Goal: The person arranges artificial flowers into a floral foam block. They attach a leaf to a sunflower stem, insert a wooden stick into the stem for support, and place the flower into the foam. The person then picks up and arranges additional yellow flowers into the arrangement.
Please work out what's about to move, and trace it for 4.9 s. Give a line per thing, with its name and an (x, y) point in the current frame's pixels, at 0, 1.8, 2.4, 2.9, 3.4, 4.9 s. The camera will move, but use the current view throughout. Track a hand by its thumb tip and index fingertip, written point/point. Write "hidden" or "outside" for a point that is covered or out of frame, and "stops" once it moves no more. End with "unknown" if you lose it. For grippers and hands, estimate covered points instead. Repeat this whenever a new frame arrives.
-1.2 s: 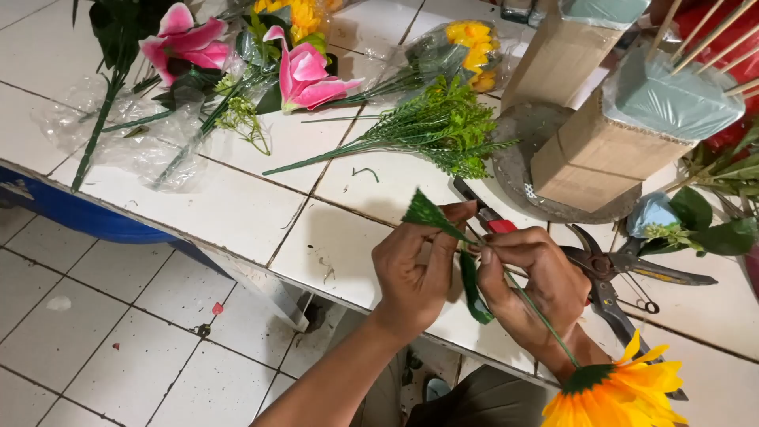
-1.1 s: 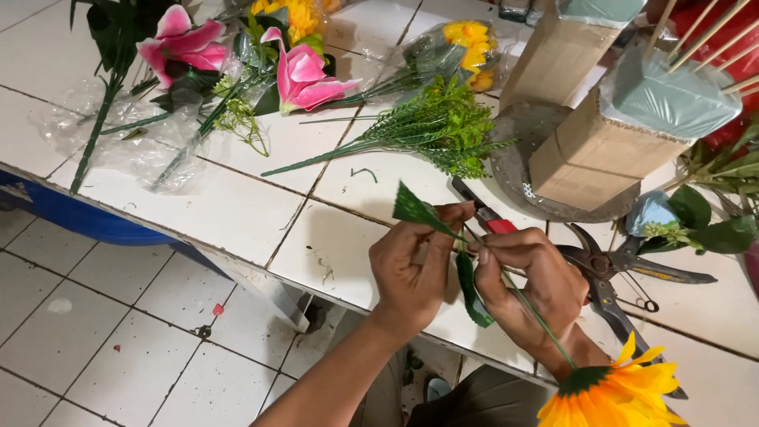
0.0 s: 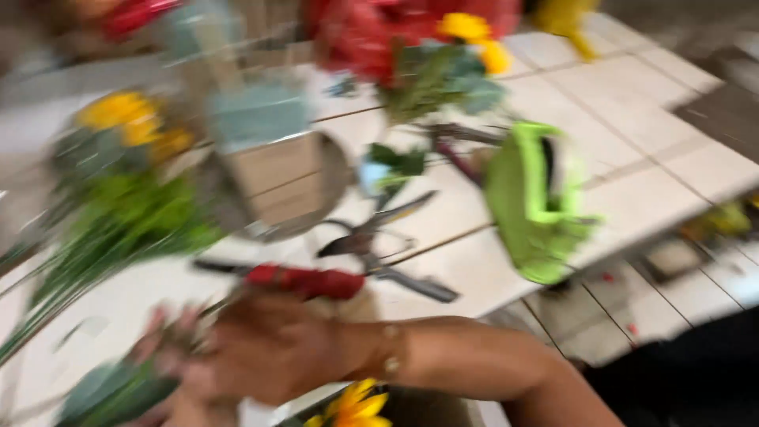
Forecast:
yellow artificial sunflower: (350, 406) hidden (330, 371) (339, 406) outside outside
green leaf sprig: (119, 389) hidden hidden (109, 396) (149, 400) (159, 395)

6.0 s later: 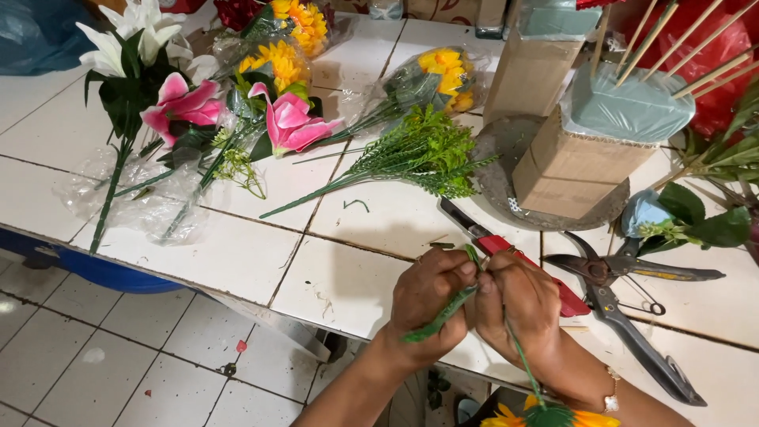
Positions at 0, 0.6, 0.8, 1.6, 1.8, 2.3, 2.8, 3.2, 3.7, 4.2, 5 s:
yellow artificial sunflower: (546, 410) (534, 402) (529, 392) (527, 376) (522, 361) (519, 316) (541, 329) (540, 330) (529, 322) stops
green leaf sprig: (448, 308) (420, 265) (447, 277) (457, 271) (457, 258) (476, 231) (483, 214) (485, 210) (480, 233) (478, 228) (496, 250)
left hand: (471, 283)/(469, 283) (448, 263)/(456, 237) (456, 298)/(473, 234) (486, 223)/(491, 216) (470, 205)/(478, 204) (478, 186)/(487, 177) (484, 179)/(494, 175) (486, 188)/(503, 179) (485, 182)/(500, 163) (477, 176)/(500, 163) (502, 200)/(523, 182)
right hand: (490, 276)/(494, 295) (482, 273)/(503, 296) (489, 269)/(512, 293) (490, 241)/(501, 267) (482, 245)/(488, 251) (496, 236)/(488, 216) (520, 225)/(498, 224) (519, 228)/(495, 231) (511, 227)/(488, 228) (518, 227)/(493, 230) (510, 237)/(499, 228)

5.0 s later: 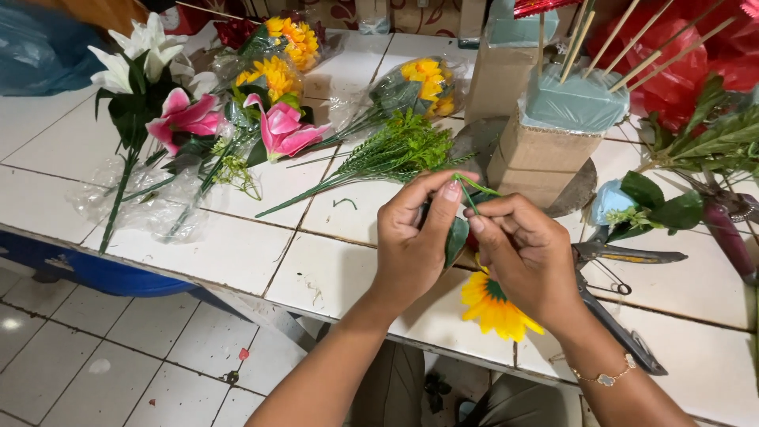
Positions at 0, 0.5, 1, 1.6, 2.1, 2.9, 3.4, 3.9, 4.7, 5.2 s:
yellow artificial sunflower: (493, 299) outside outside outside outside outside (473, 368) (536, 340) (529, 366) (421, 333)
green leaf sprig: (455, 230) (533, 426) outside outside outside outside outside (617, 326) (636, 383) (497, 373)
left hand: (458, 186)/(476, 170) (564, 377)/(600, 392) outside outside outside outside outside (535, 422)/outside outside (454, 419)/(459, 408)
right hand: (476, 223)/(466, 216) (575, 414)/(555, 407) outside outside outside outside outside/(534, 419) outside outside outside/(460, 423)

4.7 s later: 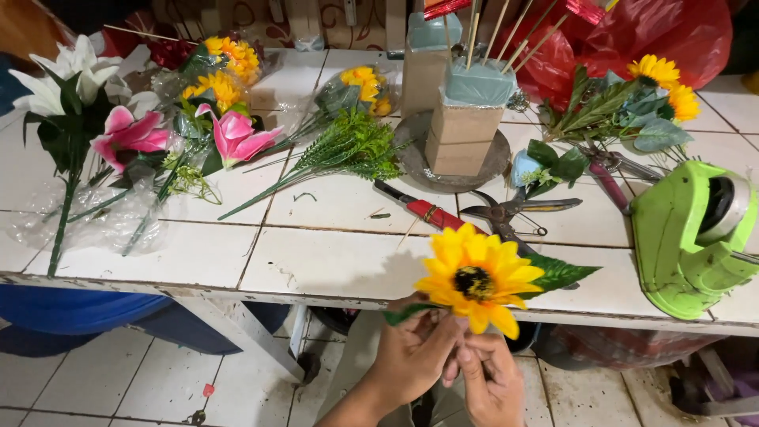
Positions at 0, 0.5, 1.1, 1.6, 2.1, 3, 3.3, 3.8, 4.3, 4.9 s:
yellow artificial sunflower: (474, 282) (387, 277) (265, 244) (236, 238) (284, 239) (310, 176) (314, 176) (327, 194) (413, 218) (408, 228)
green leaf sprig: (548, 273) (452, 295) (227, 301) (177, 291) (228, 292) (261, 218) (266, 222) (302, 228) (441, 263) (376, 266)
thin wooden stick: (410, 229) (410, 229) (410, 229) (410, 229) (422, 225) (446, 216) (441, 246) (446, 282) (447, 304) (450, 310)
left hand: (471, 317)/(464, 350) (423, 334)/(426, 329) (337, 306)/(345, 296) (315, 297)/(321, 286) (342, 303)/(350, 288) (371, 239)/(382, 227) (380, 240)/(391, 228) (391, 264)/(398, 268) (431, 300)/(439, 296) (438, 306)/(443, 315)
right hand: (466, 349)/(459, 349) (437, 354)/(430, 345) (446, 246)/(438, 238) (480, 238)/(474, 240) (389, 233)/(393, 228) (464, 216)/(465, 212) (454, 260)/(463, 255) (462, 296)/(465, 287) (456, 310)/(452, 306) (458, 311)/(457, 308)

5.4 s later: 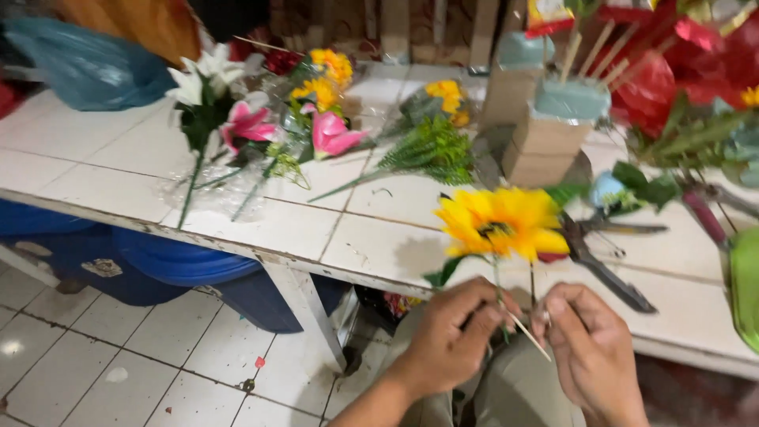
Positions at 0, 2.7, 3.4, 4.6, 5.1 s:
yellow artificial sunflower: (498, 230) (375, 204) (467, 249) (572, 259) (576, 260)
green leaf sprig: (448, 270) hidden (405, 277) (561, 284) (580, 295)
thin wooden stick: (527, 333) (443, 317) (510, 349) (539, 364) (552, 354)
left hand: (499, 305)/(516, 313) (416, 292)/(415, 286) (503, 327)/(508, 330) (541, 350)/(553, 345) (552, 350)/(558, 358)
right hand: (554, 302)/(547, 312) outside (515, 374)/(508, 366) (534, 376)/(527, 376) (542, 375)/(531, 370)

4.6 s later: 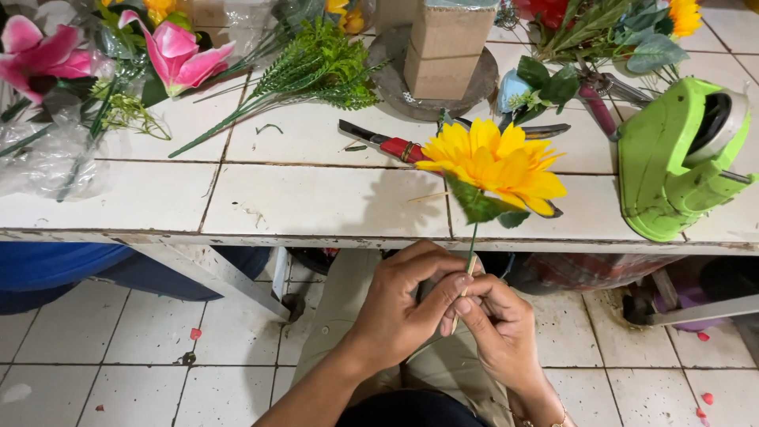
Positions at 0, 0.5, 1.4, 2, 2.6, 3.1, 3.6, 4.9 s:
yellow artificial sunflower: (489, 172) (492, 171) (434, 180) (371, 140) (389, 136) (430, 134) (497, 160) (590, 239)
green leaf sprig: (479, 202) (498, 209) (415, 230) (309, 175) (340, 171) (438, 152) (532, 195) (529, 206)
thin wooden stick: (464, 291) (473, 276) (460, 273) (432, 261) (437, 260) (446, 266) (460, 284) (484, 305)
left hand: (464, 277)/(476, 268) (475, 273)/(481, 279) (451, 277)/(455, 269) (423, 246)/(429, 245) (429, 250)/(435, 245) (444, 249)/(451, 247) (466, 266)/(468, 265) (476, 310)/(489, 318)
right hand: (459, 301)/(453, 301) (467, 296)/(456, 293) (475, 297)/(459, 297) outside/(758, 170) (749, 184)/(738, 194) (660, 239)/(653, 249) (492, 259)/(499, 228) (493, 300)/(488, 298)

